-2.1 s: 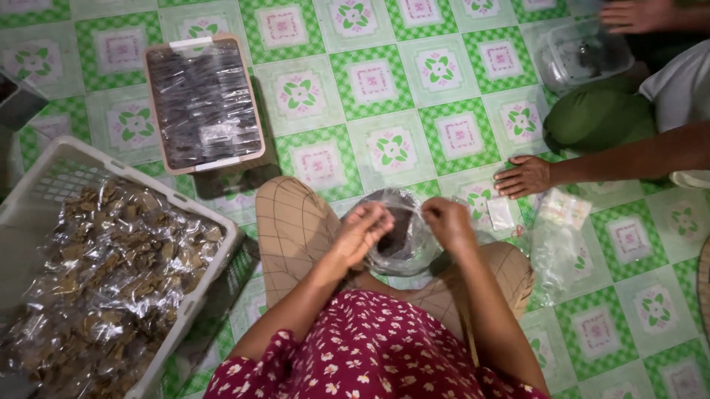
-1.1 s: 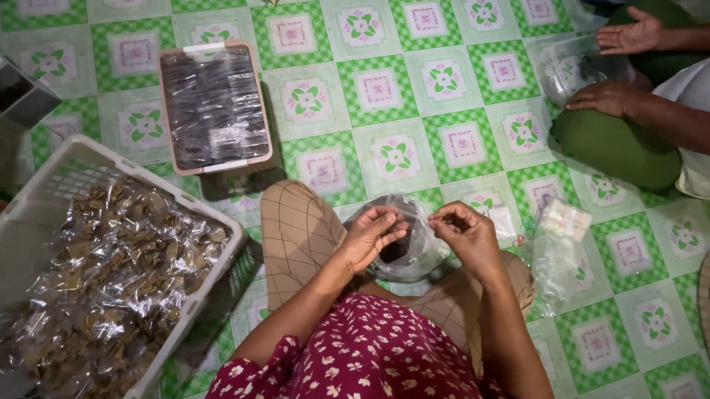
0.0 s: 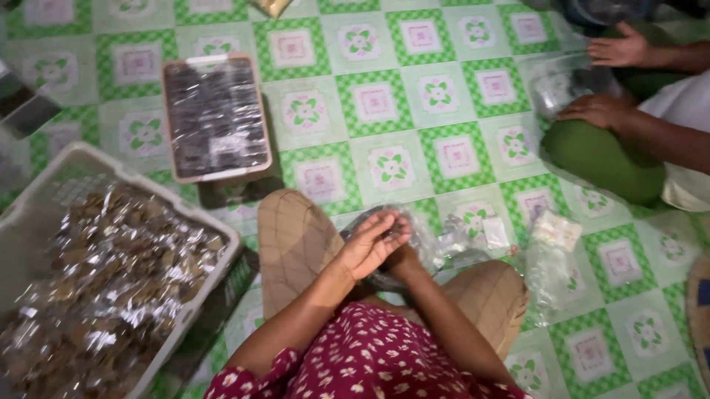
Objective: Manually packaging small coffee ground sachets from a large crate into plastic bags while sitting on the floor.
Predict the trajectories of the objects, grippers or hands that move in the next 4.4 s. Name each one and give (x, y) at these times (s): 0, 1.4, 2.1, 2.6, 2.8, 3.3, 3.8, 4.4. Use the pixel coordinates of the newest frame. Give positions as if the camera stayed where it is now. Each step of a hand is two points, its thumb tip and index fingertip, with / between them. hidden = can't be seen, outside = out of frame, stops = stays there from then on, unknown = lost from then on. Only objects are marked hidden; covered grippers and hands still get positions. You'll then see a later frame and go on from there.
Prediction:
small clear plastic sachet: (395, 231) (395, 235) (403, 232) (410, 232) (409, 233) (413, 224) (418, 227) (430, 223)
left hand: (390, 218)/(394, 213) (386, 228)/(391, 223) (392, 226)/(396, 221) (400, 223)/(402, 217) (401, 221)/(409, 217) (402, 215)/(410, 205) (404, 215)/(412, 207) (437, 245)/(430, 207)
right hand: (395, 245)/(396, 226) (418, 231)/(414, 228) (417, 237)/(414, 221) (426, 238)/(421, 219) (437, 241)/(434, 232) (424, 226)/(437, 210) (431, 224)/(428, 221) (443, 217)/(440, 215)

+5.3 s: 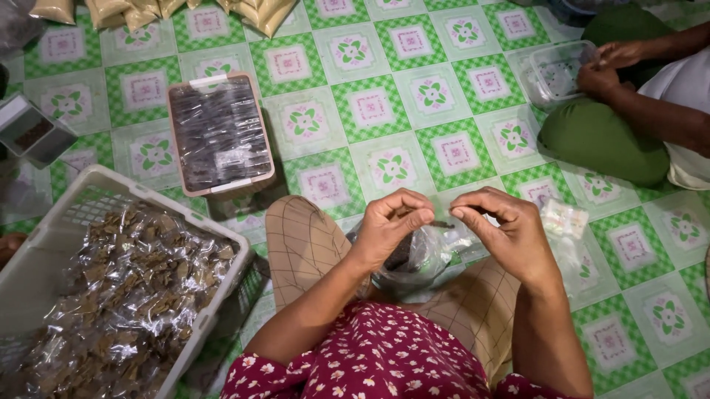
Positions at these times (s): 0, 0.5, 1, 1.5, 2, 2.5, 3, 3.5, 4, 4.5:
small clear plastic sachet: (442, 213) (449, 211) (458, 204) (461, 206) (464, 199) (438, 203) (438, 210) (437, 213) (434, 222) (424, 227)
left hand: (432, 213)/(430, 208) (439, 207)/(437, 200) (447, 197)/(447, 189) (449, 207)/(448, 193) (445, 223)/(449, 187) (439, 206)/(439, 189) (435, 212)/(438, 198) (428, 205)/(431, 203) (428, 222)/(429, 209) (421, 228)/(421, 211)
right hand: (456, 212)/(453, 209) (461, 210)/(460, 208) (473, 206)/(470, 202) (475, 211)/(475, 204) (490, 200)/(494, 188) (456, 209)/(459, 190) (442, 219)/(453, 185) (458, 212)/(455, 189) (440, 223)/(437, 208) (432, 232)/(427, 217)

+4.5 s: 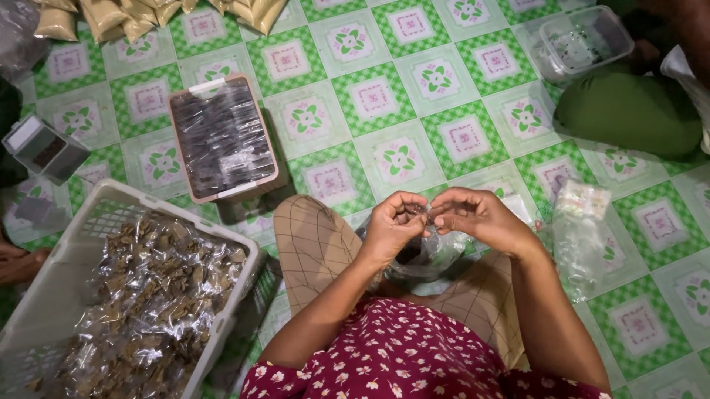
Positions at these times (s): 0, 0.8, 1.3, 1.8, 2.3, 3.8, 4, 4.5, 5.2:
small clear plastic sachet: (428, 217) (426, 221) (428, 222) (426, 222) (424, 221) (435, 223) (435, 226) (430, 228) (402, 222)
left hand: (426, 218)/(425, 201) (423, 222)/(419, 202) (424, 213)/(420, 207) (420, 213)/(419, 209) (422, 216)/(419, 212) (431, 222)/(428, 213) (428, 220)/(427, 218) (425, 227)/(419, 224) (399, 218)/(396, 209)
right hand: (437, 222)/(431, 207) (429, 218)/(423, 216) (427, 221)/(424, 217) (434, 219)/(426, 213) (426, 212)/(423, 211) (441, 223)/(436, 216) (437, 224)/(435, 219) (438, 223)/(430, 218) (428, 230)/(424, 229)

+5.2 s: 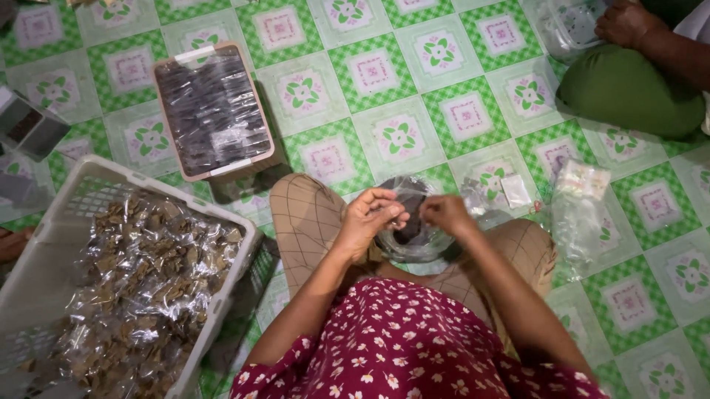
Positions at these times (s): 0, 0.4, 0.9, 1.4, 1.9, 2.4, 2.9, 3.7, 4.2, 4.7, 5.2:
small clear plastic sachet: (399, 211) (414, 200) (426, 196) (432, 192) (432, 193) (440, 197) (444, 198) (442, 205) (425, 200) (430, 208) (419, 204)
left hand: (396, 206)/(393, 196) (401, 192)/(402, 189) (417, 188)/(417, 184) (425, 192)/(421, 185) (424, 190)/(423, 184) (404, 180)/(423, 150) (423, 191)/(423, 182) (430, 200)/(431, 200) (418, 206)/(414, 210) (418, 212)/(415, 218) (406, 212)/(405, 215)
right hand: (424, 218)/(420, 216) (421, 215)/(426, 187) (438, 197)/(438, 187) (447, 193)/(445, 178) (445, 197)/(442, 183) (459, 187)/(459, 187) (464, 204)/(463, 173) (447, 206)/(455, 189) (431, 205)/(428, 191) (441, 210)/(440, 207) (434, 213)/(438, 188)

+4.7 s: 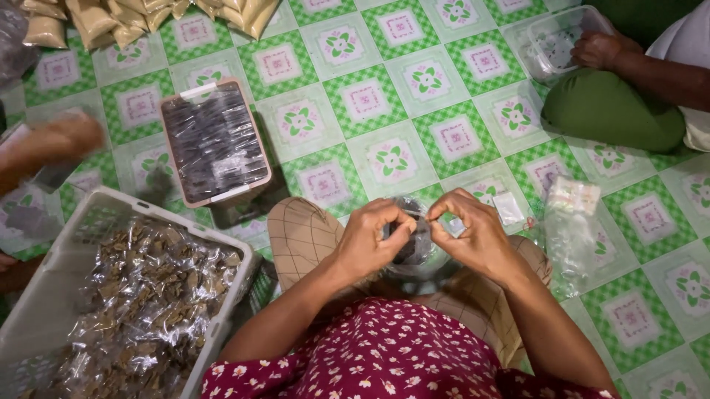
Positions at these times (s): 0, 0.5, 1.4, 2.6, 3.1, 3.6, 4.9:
small clear plastic sachet: (422, 222) (411, 219) (412, 228) (431, 233) (394, 239) (204, 173) hidden
left hand: (410, 226)/(408, 231) (399, 226)/(398, 229) (409, 223)/(406, 227) (377, 212)/(376, 211) (383, 249)/(381, 247) (212, 159)/(209, 157) (240, 194)/(233, 168)
right hand: (433, 224)/(431, 220) (426, 227)/(429, 202) (419, 229)/(415, 238) (451, 229)/(455, 240) (402, 250)/(400, 236) (431, 252)/(430, 239) (488, 215)/(487, 210)

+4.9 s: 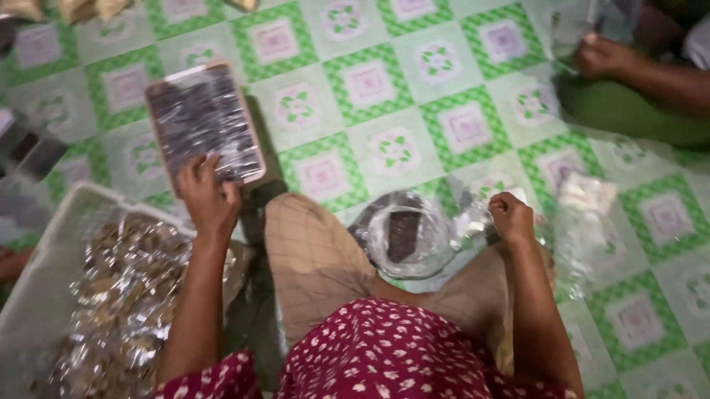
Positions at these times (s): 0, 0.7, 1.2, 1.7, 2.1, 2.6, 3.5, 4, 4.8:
small clear plastic sachet: hidden (459, 221) (443, 228) (438, 225) (425, 222) (423, 226) (416, 235) (403, 234) (375, 237)
left hand: (229, 185)/(220, 157) (340, 225)/(351, 211) (452, 239)/(442, 217) (427, 226)/(430, 216) (422, 220)/(422, 215) (415, 213)/(409, 218) (408, 229)/(410, 226) (391, 233)/(395, 227) (368, 229)/(370, 226)
right hand: (492, 206)/(492, 200) (465, 218)/(464, 219) (449, 227)/(443, 226) (442, 239)/(451, 202) (444, 230)/(445, 203) (430, 228)/(438, 210) (423, 230)/(422, 226) (416, 234)/(413, 226) (396, 245)/(405, 236)

